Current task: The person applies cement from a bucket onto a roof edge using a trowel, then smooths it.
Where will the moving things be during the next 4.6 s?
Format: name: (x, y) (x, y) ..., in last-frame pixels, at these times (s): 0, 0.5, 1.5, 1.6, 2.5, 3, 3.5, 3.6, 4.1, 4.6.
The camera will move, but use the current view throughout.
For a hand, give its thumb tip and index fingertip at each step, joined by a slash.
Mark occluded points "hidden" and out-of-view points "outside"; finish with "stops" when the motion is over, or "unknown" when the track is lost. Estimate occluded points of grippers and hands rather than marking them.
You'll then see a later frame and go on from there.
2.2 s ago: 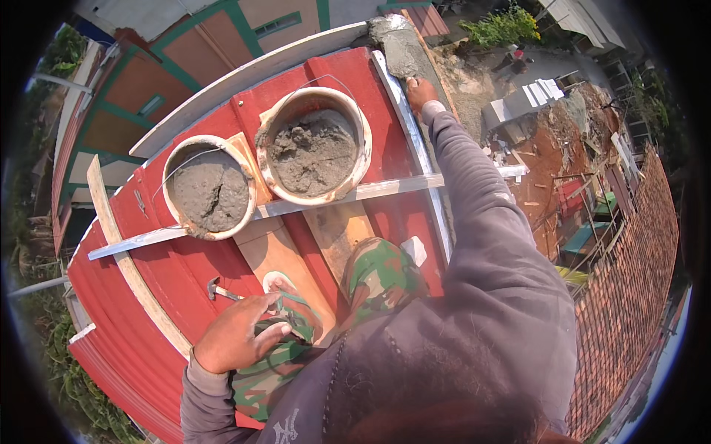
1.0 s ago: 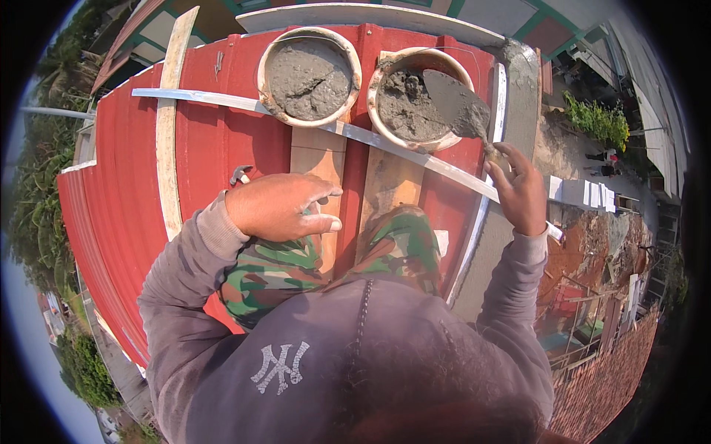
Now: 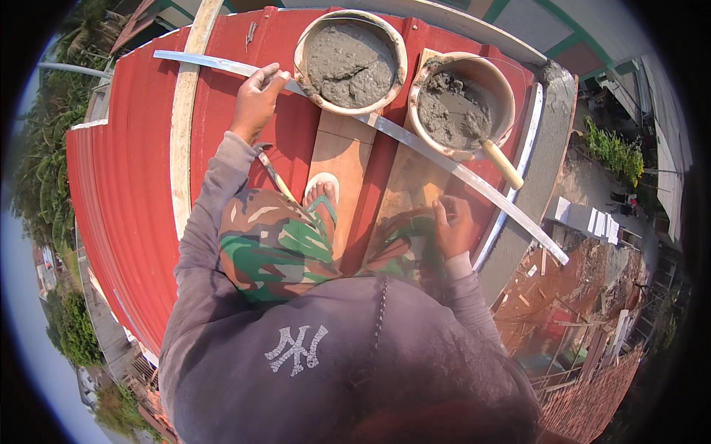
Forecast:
long silver metal strip: (361, 114) (354, 115) (385, 118) (401, 57) (395, 9) (379, 21) (380, 25) (383, 26) (383, 31) (362, 29)
left hand: (285, 75)/(280, 68) (300, 79)/(307, 87) (196, 61)/(208, 57) (210, 13)/(225, 11) (259, 2)/(266, 4) (249, 15)/(256, 16) (245, 15)/(251, 15) (247, 15)/(253, 16) (252, 17)/(258, 17) (251, 19)/(250, 20)
right hand: (438, 204)/(445, 198) (480, 198)/(487, 175) (505, 188)/(516, 160) (516, 130)/(527, 97) (559, 132)/(559, 133) (451, 187)/(460, 184) (433, 183)/(446, 180) (435, 185)/(446, 180) (434, 190)/(440, 187) (428, 191)/(431, 192)

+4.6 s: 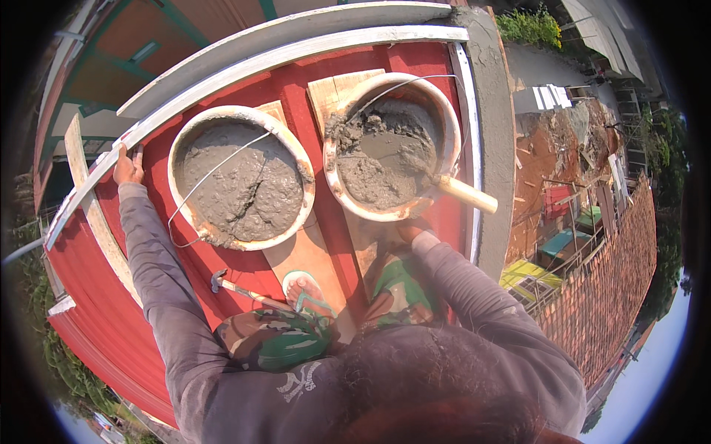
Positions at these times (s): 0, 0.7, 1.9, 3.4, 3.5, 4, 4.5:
long silver metal strip: (235, 73) (256, 64) (267, 66) (269, 72) (265, 74) (259, 76) (255, 77)
left hand: (122, 144)/(123, 143) (157, 131)/(144, 115) (153, 133)/(143, 118) (157, 139)/(147, 125) stops
right hand: (394, 218)/(396, 213) (477, 108)/(484, 94) (465, 47)/(458, 30) (469, 55)/(461, 38) stops

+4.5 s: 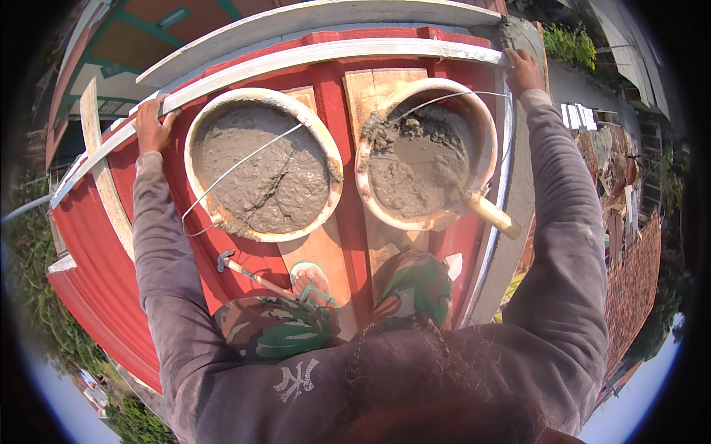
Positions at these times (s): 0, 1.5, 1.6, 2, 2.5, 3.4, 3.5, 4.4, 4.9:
long silver metal strip: (283, 59) (282, 47) (258, 55) (235, 63) (231, 74) (255, 87) (255, 84) (279, 81) (280, 79)
left hand: (174, 112)/(165, 95) (182, 101)/(159, 85) (187, 99)/(163, 85) (193, 98)/(170, 88) (183, 105)/(143, 107) (166, 115)/(174, 110) (166, 112)/(174, 108) (174, 113)/(178, 109) (175, 112)/(180, 109)
right hand: (510, 67)/(504, 49) (401, 253)/(412, 237) (401, 252)/(412, 234) (400, 251)/(412, 235) (399, 224)/(416, 214) (415, 250)/(415, 248) (412, 254)/(413, 252) (404, 244)/(403, 241) (401, 230)/(402, 224)

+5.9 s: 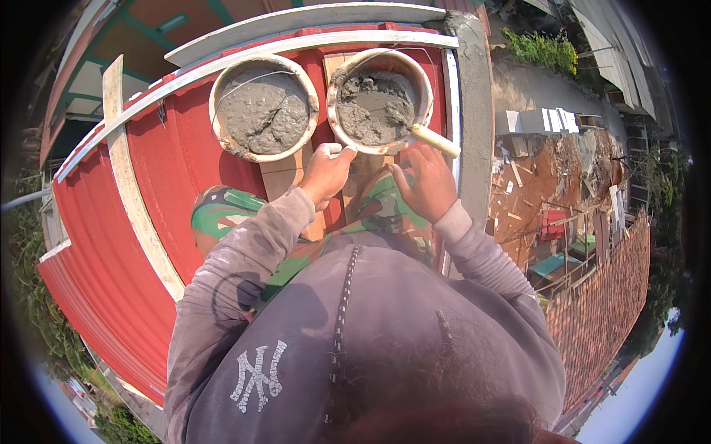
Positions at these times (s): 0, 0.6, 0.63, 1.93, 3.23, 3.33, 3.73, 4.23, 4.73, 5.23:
cement trowel with wooden handle: (417, 130) (429, 110) (426, 109) (391, 126) (400, 120) (408, 116) (460, 26) (477, 27) (427, 77) (428, 109)
left hand: (350, 146)/(345, 149) (345, 132)/(347, 130) (346, 132)/(347, 130) (349, 130)/(351, 131) (347, 135)/(349, 138) (348, 137)/(351, 141) (346, 139)/(348, 140) (354, 139)/(353, 139) (366, 141)/(357, 128) (363, 143)/(361, 128)
right hand: (397, 169)/(408, 162) (452, 132)/(455, 128) (450, 133)/(454, 130) (407, 145)/(416, 137) (433, 147)/(428, 149) (450, 143)/(444, 147) (494, 43)/(497, 47) (484, 63)/(494, 52) (449, 102)/(450, 96) (442, 141)/(446, 135)

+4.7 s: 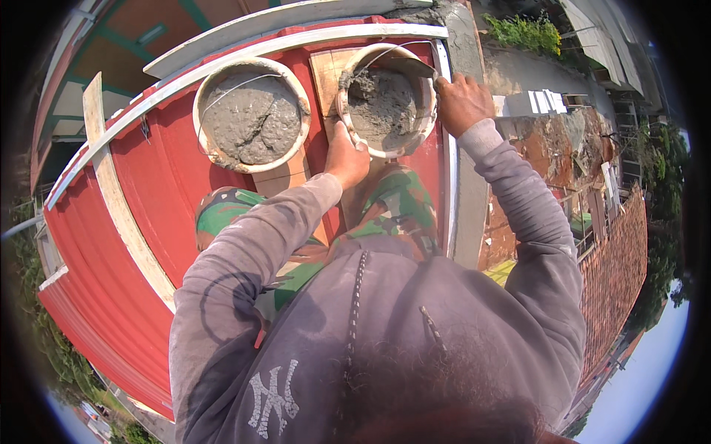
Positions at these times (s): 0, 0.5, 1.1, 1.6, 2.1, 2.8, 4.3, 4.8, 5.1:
cement trowel with wooden handle: (420, 70) (423, 104) (394, 118) (430, 31) (396, 3) (418, 85) (425, 15) (434, 104) (405, 104)
left hand: (360, 143)/(349, 129) (357, 144)/(354, 129) (359, 146)/(356, 134) (351, 146)/(343, 136) (350, 147)/(348, 137) (373, 140)/(354, 118) (358, 144)/(349, 128) (356, 135)/(345, 121) (367, 138)/(359, 114)
right hand: (445, 95)/(445, 89) (440, 136)/(444, 129) (418, 146)/(414, 148) (477, 49)/(481, 63) (422, 25)/(420, 13) (441, 107)/(446, 100) (443, 27)/(442, 17) (464, 137)/(468, 121) (420, 123)/(421, 115)

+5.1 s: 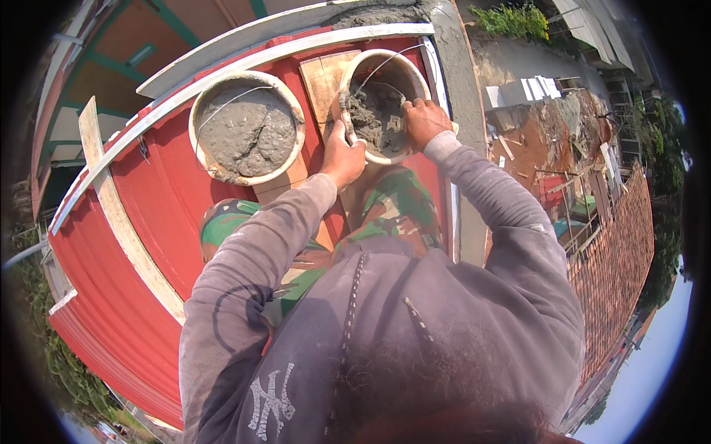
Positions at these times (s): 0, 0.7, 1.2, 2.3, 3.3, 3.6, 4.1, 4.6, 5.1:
cement trowel with wooden handle: (396, 104) (383, 137) (410, 118) (451, 11) (397, 128) (413, 116) (388, 133) (410, 79) (390, 13)
cream bucket partly filled with cement: (383, 107) (392, 114) (380, 108) (377, 112) (376, 121) (397, 127) (399, 111) (373, 107) (370, 114)
left hand: (362, 142)/(351, 118) (368, 149)/(358, 122) (356, 148)/(352, 132) (352, 128)/(332, 117) (351, 130)/(350, 134) (374, 134)/(360, 101) (371, 135)/(364, 101) (353, 131)/(352, 128) (349, 137)/(346, 133)
right hand: (412, 121)/(413, 113) (394, 152)/(397, 149) (446, 135)/(452, 146) (456, 43)/(464, 31) (422, 152)/(423, 142) (434, 137)/(437, 133) (405, 153)/(403, 156) (458, 92)/(456, 101) (415, 20)/(414, 11)

